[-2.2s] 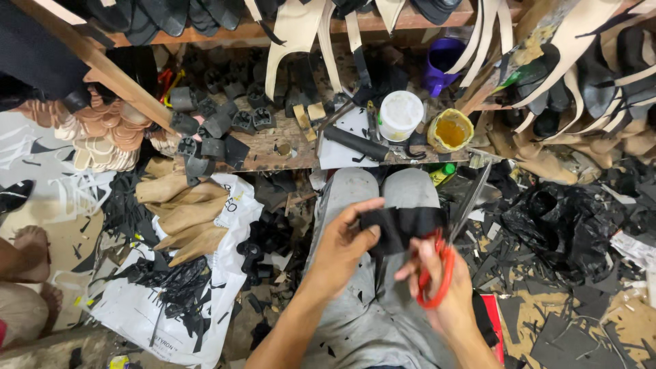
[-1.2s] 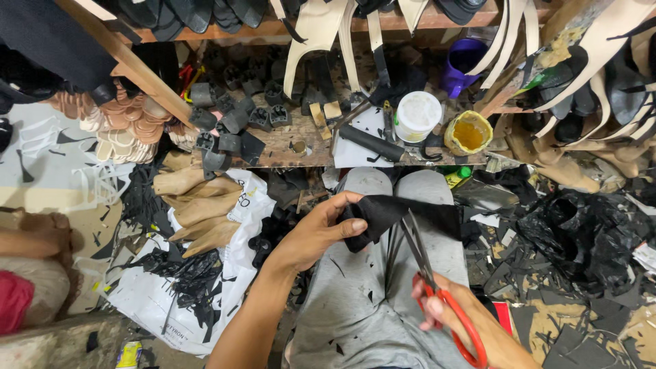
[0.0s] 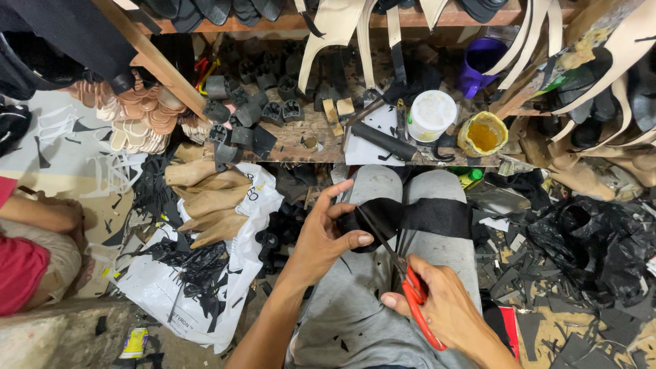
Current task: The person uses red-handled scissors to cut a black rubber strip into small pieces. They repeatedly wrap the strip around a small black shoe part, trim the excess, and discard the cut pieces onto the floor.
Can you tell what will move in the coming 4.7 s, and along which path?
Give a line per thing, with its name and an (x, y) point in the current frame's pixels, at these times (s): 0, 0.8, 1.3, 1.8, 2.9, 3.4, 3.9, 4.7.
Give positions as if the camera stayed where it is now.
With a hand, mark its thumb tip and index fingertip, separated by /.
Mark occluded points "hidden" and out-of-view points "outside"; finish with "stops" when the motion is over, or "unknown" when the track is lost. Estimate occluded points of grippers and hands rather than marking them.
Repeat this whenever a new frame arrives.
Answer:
red-handled scissors: (406, 273) (408, 271) (470, 242) (459, 237) (406, 269) (407, 268) (403, 259) (401, 255)
black shoe heel block: (359, 228) (341, 213) (374, 230) (371, 223) (356, 203) (356, 204) (358, 207) (360, 208)
left hand: (369, 241)/(350, 184) (346, 227)/(331, 177) (386, 265)/(357, 217) (377, 248)/(358, 193) (358, 218)/(345, 176) (356, 216)/(344, 175) (360, 221)/(346, 180) (365, 217)/(352, 182)
right hand: (385, 298)/(407, 275) (395, 283)/(419, 293) (404, 262)/(432, 248) (402, 253)/(424, 244) (385, 298)/(414, 265) (386, 292)/(411, 275) (374, 280)/(412, 254) (380, 271)/(418, 267)

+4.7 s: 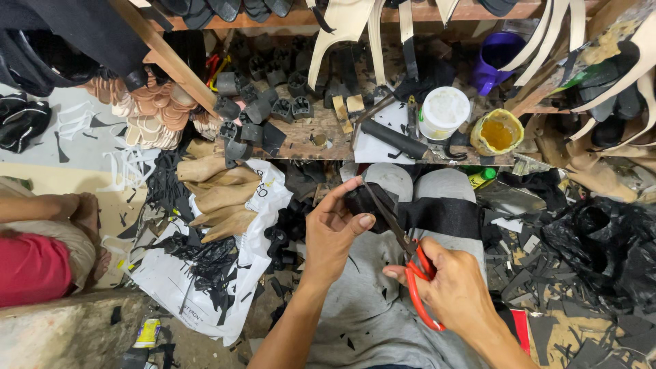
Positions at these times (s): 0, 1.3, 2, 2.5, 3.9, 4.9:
red-handled scissors: (410, 254) (385, 349) stops
black shoe heel block: (368, 206) (383, 220) (392, 225) (388, 225) (386, 233) (390, 235)
left hand: (373, 216)/(361, 180) (388, 241)/(379, 198) (396, 244)/(393, 205) (398, 250)/(392, 204) (392, 242)/(390, 218) (401, 241)/(396, 221)
right hand: (388, 270)/(427, 267) (411, 251)/(439, 247) (409, 241)/(416, 233) (403, 233)/(408, 229) (405, 244)/(407, 239) (419, 230)/(424, 243)

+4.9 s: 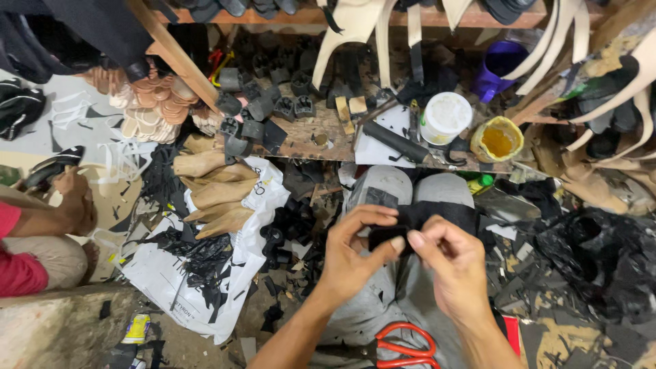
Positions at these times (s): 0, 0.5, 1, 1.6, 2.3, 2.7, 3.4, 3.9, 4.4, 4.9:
red-handled scissors: (380, 352) (380, 352) (380, 352) (380, 352) (380, 352) (380, 352) (380, 352) (380, 352) (382, 353) (446, 279)
black shoe heel block: (388, 238) (394, 243) (392, 229) (396, 226) (413, 214) (416, 220) (412, 224) (408, 226) (365, 198) (358, 198)
left hand: (400, 244)/(395, 224) (400, 245)/(399, 226) (385, 226)/(389, 216) (363, 217)/(390, 206) (380, 230)/(383, 204) (393, 240)/(385, 234) (356, 209)/(366, 202) (399, 229)/(400, 206) (336, 187)/(347, 182) (328, 195)/(348, 172)
right hand: (417, 233)/(422, 247) (424, 236)/(422, 220) (411, 235)/(412, 232) (430, 221)/(417, 220) (411, 226)/(419, 194) (411, 230)/(424, 201) (412, 228)/(419, 201) (416, 225)/(409, 196) (405, 347)/(395, 337) (426, 295)/(444, 295)

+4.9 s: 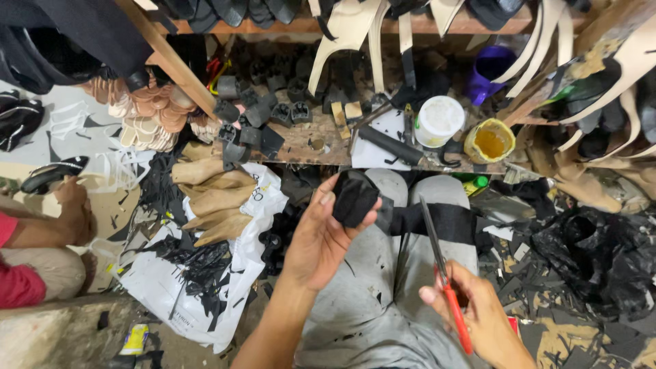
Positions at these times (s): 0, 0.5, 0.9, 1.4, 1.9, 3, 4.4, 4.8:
red-handled scissors: (444, 279) (413, 249) (437, 246) (481, 224) (469, 222) (424, 245) (403, 238) (401, 244)
black shoe heel block: (355, 200) (360, 209) (363, 205) (388, 234) (388, 234) (368, 216) (349, 203) (349, 205)
left hand: (326, 197)/(345, 175) (343, 214)/(349, 188) (352, 217)/(356, 187) (391, 258)/(388, 215) (387, 258)/(387, 226) (368, 237)/(370, 221) (359, 223)/(316, 180) (356, 225)/(316, 182)
right hand: (424, 296)/(442, 295) (383, 269)/(424, 242) (413, 254)/(426, 254) (421, 247)/(438, 231) (423, 228)/(448, 218) (403, 264)/(430, 251) (381, 266)/(411, 230) (377, 263)/(417, 258)

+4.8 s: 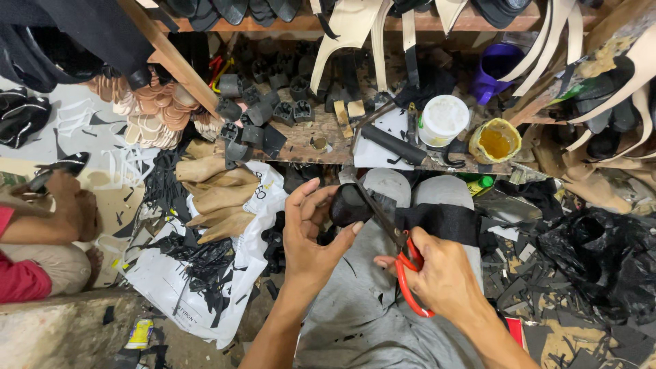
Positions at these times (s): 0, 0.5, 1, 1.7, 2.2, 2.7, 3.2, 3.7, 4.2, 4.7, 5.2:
red-handled scissors: (402, 246) (385, 339) (405, 316) (420, 264) (407, 314) (378, 354) stops
black shoe heel block: (351, 205) (339, 204) (336, 217) (366, 240) (342, 219) (388, 238) (386, 238) (381, 230) (387, 232) (390, 231) (383, 217)
left hand: (357, 226)/(317, 182) (329, 217)/(327, 179) (302, 223)/(335, 190) (341, 232)/(368, 213) (341, 241)/(339, 192) (387, 264)/(385, 213) (391, 260)/(382, 215) (394, 238)/(364, 219) (396, 254)/(377, 217) (401, 252)/(377, 209) (399, 240)/(374, 193)
right hand: (378, 264)/(419, 259) (402, 357)/(401, 339) (420, 338)/(410, 318) (401, 297)/(424, 246) (401, 332)/(419, 316) (434, 221)/(403, 196) (401, 229)/(381, 202) (402, 219)/(377, 203) (403, 218)/(379, 201) (409, 211)/(380, 205) (403, 204)/(379, 195)

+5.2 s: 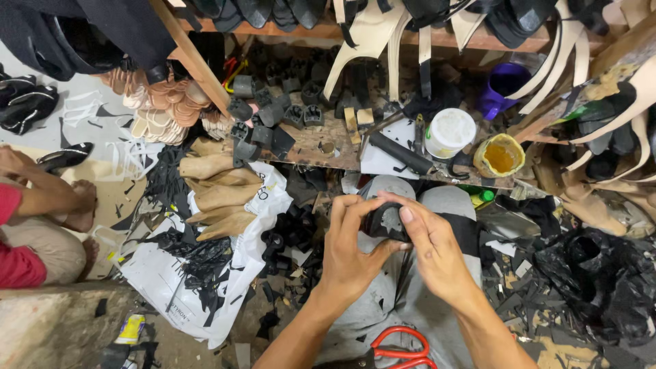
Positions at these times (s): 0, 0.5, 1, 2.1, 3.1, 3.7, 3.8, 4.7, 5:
red-handled scissors: (377, 357) (377, 357) (377, 357) (377, 357) (377, 357) (377, 357) (377, 357) (377, 357) (387, 340)
black shoe heel block: (388, 222) (385, 222) (387, 224) (377, 215) (362, 214) (351, 209) (362, 214) (350, 201) (335, 199)
left hand: (403, 246)/(382, 198) (396, 235)/(373, 198) (400, 244)/(382, 201) (372, 223)/(374, 207) (340, 205)/(356, 196) (333, 203)/(343, 190) (344, 217)/(348, 192) (335, 203)/(345, 183) (313, 198)/(335, 182)
right hand: (409, 211)/(385, 201) (406, 210)/(380, 197) (401, 211)/(379, 205) (398, 235)/(401, 231) (388, 257)/(393, 248) (419, 237)/(420, 235) (408, 227)/(407, 223) (399, 302)/(399, 300) (388, 343)/(382, 343)

